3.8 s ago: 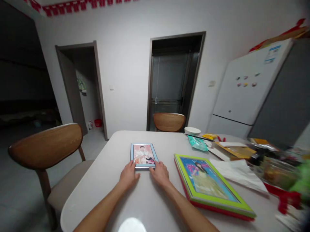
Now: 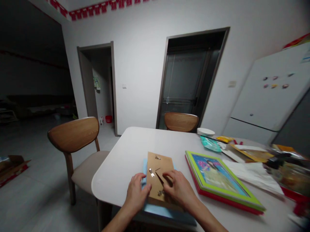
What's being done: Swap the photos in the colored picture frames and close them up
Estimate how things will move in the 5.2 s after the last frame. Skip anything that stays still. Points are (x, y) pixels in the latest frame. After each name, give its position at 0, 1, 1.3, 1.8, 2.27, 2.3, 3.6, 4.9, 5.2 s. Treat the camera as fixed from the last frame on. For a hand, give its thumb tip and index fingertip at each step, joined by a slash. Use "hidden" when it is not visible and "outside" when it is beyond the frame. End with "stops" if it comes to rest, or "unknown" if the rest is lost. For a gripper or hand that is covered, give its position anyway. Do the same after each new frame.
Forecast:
light blue picture frame: (166, 192) (168, 183) (168, 182) (168, 191) (167, 188) stops
brown backing board with stand: (161, 179) (121, 179) (121, 179) (121, 179) (121, 179) (121, 179) (121, 179) (121, 179) (125, 178)
pink portrait photo with cream back: hidden (165, 179) (161, 173) (145, 181) (147, 183) (147, 184) (167, 185) (165, 185) (168, 186)
left hand: (149, 184)/(148, 177) (150, 193)/(147, 175) (167, 192)/(172, 174) (132, 193)/(131, 181) (146, 209)/(147, 185) (147, 209)/(149, 186) (159, 220)/(160, 195) (133, 210)/(136, 186) (112, 204)/(114, 187)
right hand: (167, 184)/(161, 176) (180, 177)/(182, 166) (176, 175)/(180, 162) (185, 190)/(183, 180) (159, 185)/(156, 175) (156, 184)/(153, 174) (176, 176)/(173, 170) (158, 194)/(155, 187) (127, 198)/(130, 182)

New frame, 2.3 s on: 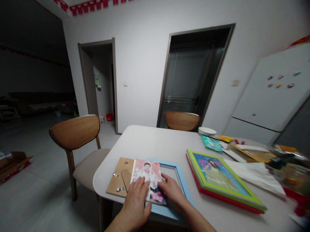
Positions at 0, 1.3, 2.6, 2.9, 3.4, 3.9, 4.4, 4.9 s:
brown backing board with stand: (123, 177) (123, 177) (123, 177) (128, 176) (130, 177) (168, 185) (164, 183) (163, 182)
pink portrait photo with cream back: (148, 182) (169, 184) (167, 184) (170, 185) (170, 185) hidden hidden hidden
left hand: (149, 207)/(151, 184) (161, 218)/(161, 194) (135, 207)/(138, 184) (113, 201)/(116, 184) (119, 189)/(120, 180) (164, 218)/(160, 186) (162, 219)/(163, 205) (157, 213)/(160, 202)
right hand: (158, 182)/(155, 173) (178, 174)/(175, 169) (159, 192)/(156, 185) (129, 195)/(132, 180) (137, 192)/(134, 174) (184, 195)/(177, 182) (177, 197)/(171, 191) (168, 207)/(161, 204)

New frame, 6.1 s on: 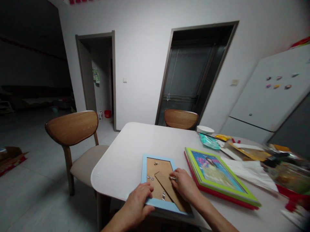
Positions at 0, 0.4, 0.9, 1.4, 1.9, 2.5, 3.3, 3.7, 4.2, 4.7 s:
light blue picture frame: (162, 181) (162, 182) (163, 184) (162, 184) (162, 185) (171, 161) (244, 167) (239, 168) (178, 144) (164, 145)
pink portrait photo with cream back: hidden hidden hidden hidden hidden hidden (278, 173) (272, 172) (190, 142) (170, 143)
green picture frame: (217, 173) (217, 173) (217, 173) (217, 173) (217, 173) (217, 173) (217, 173) (229, 175) (184, 150) (171, 149)
red picture frame: (215, 181) (215, 181) (215, 181) (215, 181) (215, 181) (215, 181) (215, 181) (225, 187) (177, 160) (162, 159)
left hand: (151, 209)/(154, 201) (151, 209)/(154, 200) (151, 213)/(154, 203) (149, 214)/(154, 203) (152, 218)/(155, 198) (166, 172)/(162, 168) (215, 174)/(204, 162) (214, 182)/(200, 162) (154, 158)/(151, 145) (141, 147)/(138, 139)
right hand: (171, 179)/(168, 178) (172, 176)/(170, 180) (175, 180)/(171, 181) (158, 165)/(156, 166) (157, 162)/(159, 162) (182, 171)/(176, 170) (254, 161)/(249, 160) (241, 174)/(235, 172) (183, 147)/(182, 145) (178, 143)/(179, 137)

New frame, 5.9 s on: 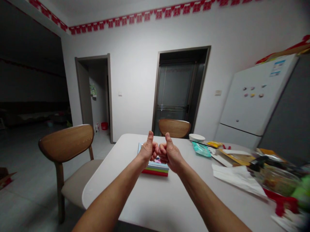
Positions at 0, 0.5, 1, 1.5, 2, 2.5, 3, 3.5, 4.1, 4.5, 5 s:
light blue picture frame: (154, 159) (151, 154) (162, 171) (156, 205) (159, 204) (157, 200) (157, 200) (156, 198) (156, 198) (157, 198) (157, 201)
brown backing board with stand: hidden hidden (159, 171) (156, 203) (158, 203) (157, 199) (156, 199) (157, 196) (155, 197) stops
pink portrait photo with cream back: (156, 159) (151, 154) hidden hidden hidden hidden hidden hidden hidden hidden hidden
left hand: (150, 131)/(157, 151) (147, 164)/(148, 175) (159, 197)/(160, 178) outside/(172, 227) (145, 212)/(140, 190) (142, 205)/(140, 188) stops
right hand: (167, 134)/(166, 152) (155, 171)/(152, 165) (178, 166)/(167, 160) (172, 201)/(166, 191) (172, 196)/(168, 191) (169, 191)/(168, 195) (169, 189)/(167, 189) (145, 191)/(144, 194) (161, 220)/(156, 222) (161, 217)/(158, 220) (163, 205)/(157, 194)

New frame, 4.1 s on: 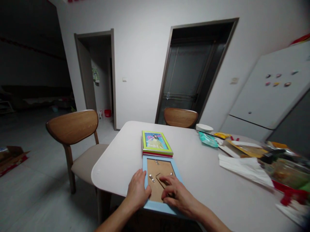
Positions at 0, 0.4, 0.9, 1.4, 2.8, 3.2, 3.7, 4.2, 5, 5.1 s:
light blue picture frame: (163, 182) (164, 182) (163, 184) (161, 188) (180, 178) (176, 183) (179, 187) stops
brown backing board with stand: (162, 181) (163, 181) (163, 183) (160, 182) (125, 175) stops
pink portrait photo with cream back: hidden hidden hidden hidden (170, 173) (150, 174) (158, 181) (159, 181) (176, 180) (183, 182)
left hand: (148, 186)/(145, 171) (148, 186)/(146, 172) (148, 186)/(145, 171) (147, 175)/(144, 166) (180, 196)/(169, 164) (138, 173)/(139, 165) (139, 188)/(142, 179) (152, 211)/(158, 186) (170, 195)/(167, 180) (168, 197)/(159, 176)
right hand: (168, 201)/(163, 202) (168, 199)/(165, 200) (169, 188)/(164, 178) (167, 186)/(161, 177) (180, 165)/(184, 151) (190, 174)/(189, 166) (194, 182)/(194, 176) (194, 183)/(194, 177) (185, 169)/(179, 163) (189, 171)/(183, 165)

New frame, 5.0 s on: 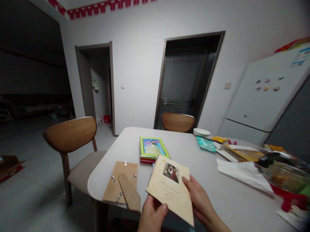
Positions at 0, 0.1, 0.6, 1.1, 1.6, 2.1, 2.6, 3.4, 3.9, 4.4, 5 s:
light blue picture frame: (154, 166) (154, 166) (154, 166) (170, 195) (168, 194) (168, 191) (167, 193) (168, 192) (168, 192) (164, 192) (161, 189)
brown backing board with stand: (122, 183) (122, 183) (122, 183) (122, 183) (122, 183) (122, 183) (122, 183) (125, 184) (142, 179) (164, 190) (160, 188)
pink portrait photo with cream back: (171, 188) (180, 189) (179, 193) (171, 195) (168, 194) (168, 190) (166, 191) (169, 189) (169, 189) hidden hidden
left hand: (167, 204)/(164, 187) (165, 205)/(156, 183) outside/(166, 205) outside/(170, 214) outside/(170, 216) outside/(170, 213) outside/(167, 214) (113, 207)/(117, 190) (136, 200)/(136, 184) (158, 209)/(160, 200) outside/(156, 207)
right hand: (181, 175)/(176, 170) (186, 177)/(181, 172) (185, 178)/(182, 171) (173, 182)/(175, 175) (170, 188)/(168, 177) (164, 192)/(164, 177) (155, 188)/(154, 174) (125, 203)/(128, 184) (153, 196)/(146, 185) (177, 207)/(168, 195) (168, 202)/(163, 193)

